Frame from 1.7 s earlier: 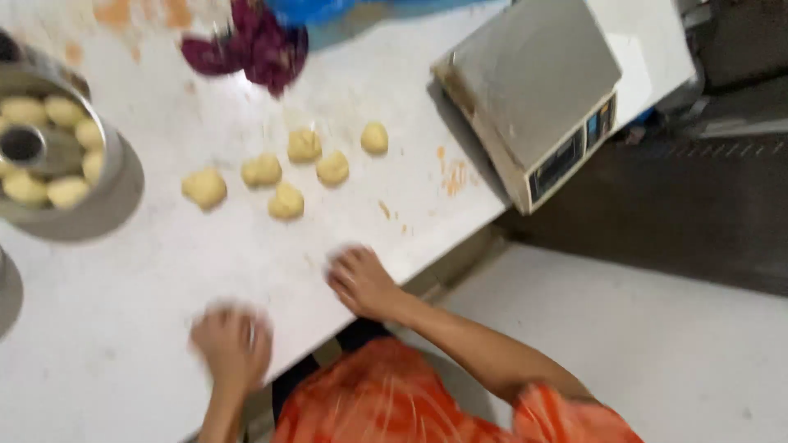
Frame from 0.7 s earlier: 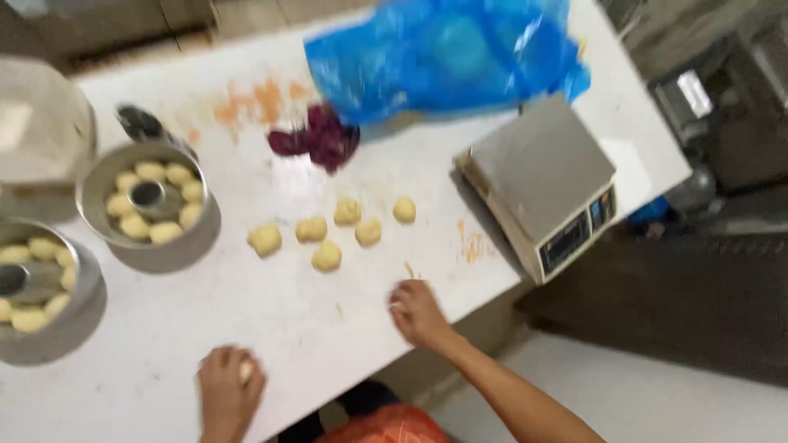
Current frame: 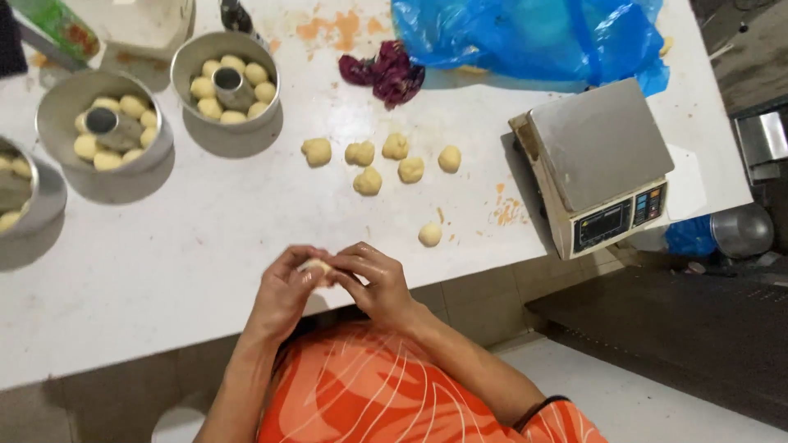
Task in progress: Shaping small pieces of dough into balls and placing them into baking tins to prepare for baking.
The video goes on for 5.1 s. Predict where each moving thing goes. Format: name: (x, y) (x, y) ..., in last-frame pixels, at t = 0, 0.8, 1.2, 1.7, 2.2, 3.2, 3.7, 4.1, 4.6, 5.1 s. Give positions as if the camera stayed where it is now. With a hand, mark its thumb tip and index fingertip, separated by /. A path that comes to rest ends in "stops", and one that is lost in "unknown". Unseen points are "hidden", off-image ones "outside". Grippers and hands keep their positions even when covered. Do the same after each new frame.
small yellow dough ball: (316, 269) (319, 276) (284, 272) (220, 188) (220, 188) (213, 190) (229, 200) stops
small yellow dough ball: (430, 234) (430, 234) (430, 234) (427, 228) (292, 247) (163, 220) (172, 219) stops
small yellow dough ball: (316, 151) (316, 151) (316, 151) (316, 151) (316, 151) (316, 151) (327, 153) (316, 243) stops
small yellow dough ball: (367, 182) (367, 182) (367, 182) (367, 182) (367, 182) (367, 182) (367, 182) (415, 231) (412, 251) (414, 248)
left hand: (322, 266)/(318, 252) (306, 289)/(308, 260) (270, 268)/(273, 243) (422, 234)/(421, 226) (294, 239)/(301, 227) (178, 224)/(144, 202) (321, 164)/(314, 136) (338, 242)/(320, 233) (333, 258)/(327, 255) (324, 227)/(316, 229)
right hand: (325, 277)/(325, 259) (310, 284)/(306, 269) (286, 254)/(276, 244) (435, 271)/(446, 255) (287, 243)/(286, 233) (193, 198)/(199, 166) (343, 178)/(364, 166) (394, 230)/(412, 221) (405, 252)/(408, 241) (402, 231)/(409, 222)

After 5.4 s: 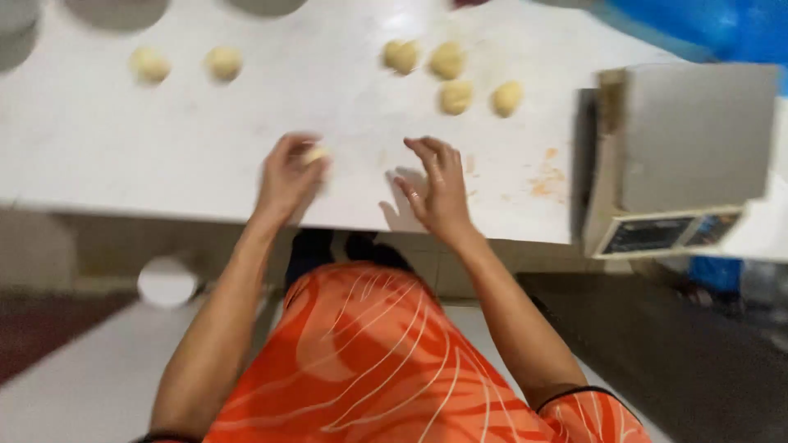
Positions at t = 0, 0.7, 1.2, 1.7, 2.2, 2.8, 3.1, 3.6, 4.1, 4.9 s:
small yellow dough ball: (223, 63) (223, 63) (223, 63) (223, 63) (227, 61) (270, 159) (278, 176) (297, 148) (291, 120) (291, 120)
small yellow dough ball: (315, 155) (296, 249) (205, 195) (160, 158) (216, 132) stops
small yellow dough ball: (431, 187) (434, 183) (434, 183) (434, 183) (434, 183) (434, 183) (434, 183) (434, 183) (434, 184) (96, 151)
left hand: (318, 172)/(308, 149) (283, 261)/(296, 217) (157, 199)/(176, 164) (105, 161)/(132, 125) (214, 76)/(213, 55) (273, 176)/(276, 135) (265, 180)/(276, 144) (306, 155)/(307, 127) (437, 194)/(443, 176) (85, 168)/(107, 132)
right hand: (398, 181)/(406, 160) (270, 264)/(265, 248) (132, 204)/(129, 160) (105, 155)/(96, 141) (300, 171)/(316, 143) (267, 167)/(263, 139) (261, 178)/(266, 156) (338, 162)/(334, 143) (446, 208)/(460, 188) (80, 150)/(76, 145)

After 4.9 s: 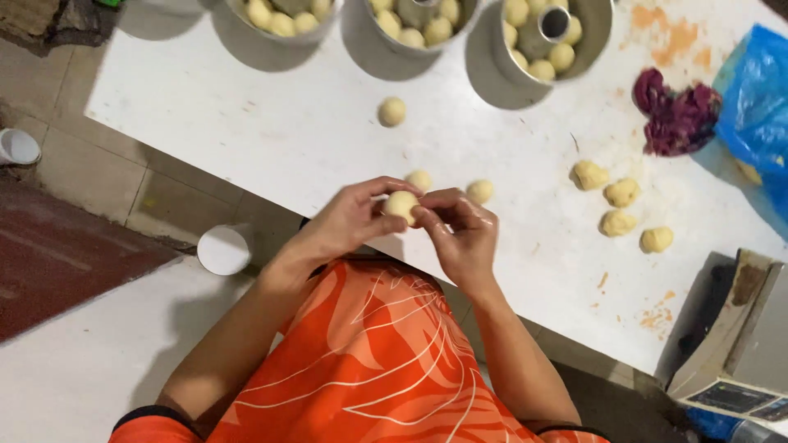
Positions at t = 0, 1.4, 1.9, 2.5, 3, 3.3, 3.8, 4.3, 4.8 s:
small yellow dough ball: (479, 192) (479, 192) (479, 192) (479, 192) (479, 192) (479, 192) (400, 203) (349, 183) (301, 164)
small yellow dough ball: (392, 112) (392, 112) (392, 112) (363, 119) (334, 127) (319, 131) (295, 137) stops
small yellow dough ball: (419, 182) (419, 182) (419, 182) (419, 182) (419, 182) (406, 185) (315, 167) (251, 111) (254, 122)
small yellow dough ball: (401, 207) (49, 81) (172, 131) (288, 106) (278, 118) stops
round metal tube baking tin: outside outside (264, 143) stops
left hand: (410, 227)/(417, 196) (53, 81)/(48, 61) (168, 145)/(158, 109) (294, 115)/(276, 107) (262, 115)/(265, 122) (307, 136)/(324, 123) (311, 187)/(313, 150) (233, 145)/(259, 102) (405, 194)/(422, 177)
right hand: (409, 211)/(411, 208) (84, 35)/(62, 14) (256, 186)/(263, 190) (342, 126)/(342, 98) (282, 136)/(278, 126) (381, 170)/(391, 149) (389, 213)/(398, 181) (280, 160)/(279, 152) (590, 228)/(626, 242)

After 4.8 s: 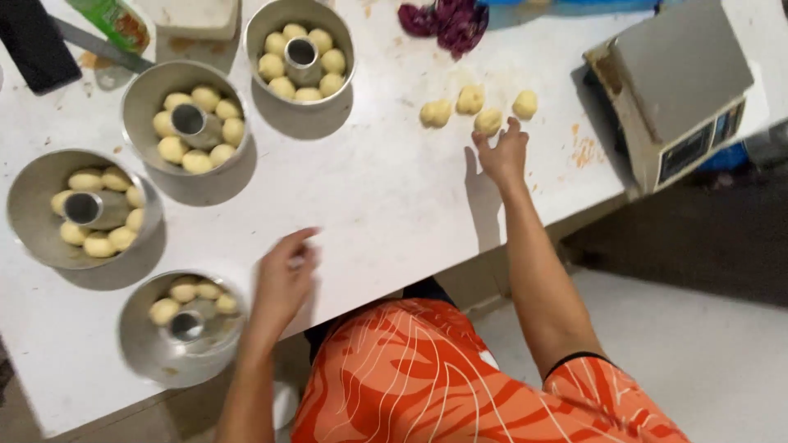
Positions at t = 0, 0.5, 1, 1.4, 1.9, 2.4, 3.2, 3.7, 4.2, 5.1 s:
small yellow dough ball: (435, 113) (440, 184) (428, 201) (418, 215) (406, 232) (385, 198) (452, 246) (321, 350) (162, 350) hidden
small yellow dough ball: (488, 122) (493, 203) (476, 170) (480, 183) (484, 199) (478, 192) (470, 181) stops
left hand: (313, 251)/(314, 227) (452, 177)/(442, 165) (414, 198)/(397, 201) (410, 181)/(398, 186) (417, 211)/(410, 211) (399, 190)/(391, 192) (465, 247)/(450, 227) (334, 356)/(319, 325) (174, 363)/(141, 347) (226, 289)/(215, 289)
right hand: (471, 134)/(504, 118) (490, 201)/(494, 179) (470, 184)/(474, 169) (449, 176)/(452, 164) (476, 196)/(474, 190) (466, 173)/(471, 161) (463, 243)/(459, 232) (331, 361)/(322, 349) (255, 349)/(227, 336) (486, 218)/(477, 202)

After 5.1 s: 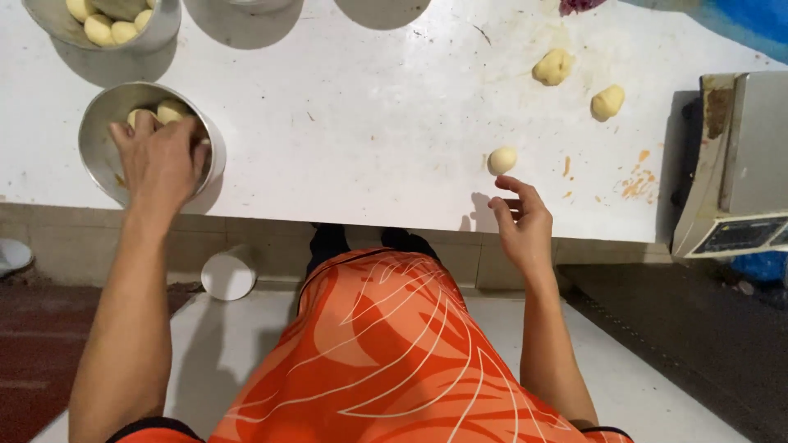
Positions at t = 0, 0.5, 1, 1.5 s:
small yellow dough ball: (502, 160) (502, 160) (502, 160) (469, 195)
left hand: (205, 144)/(194, 138) (189, 138)/(192, 125) (370, 156)/(379, 144) (485, 206)/(481, 191)
right hand: (496, 200)/(496, 179) (470, 206)/(472, 185) (521, 229)/(529, 211) (484, 207)/(483, 199)

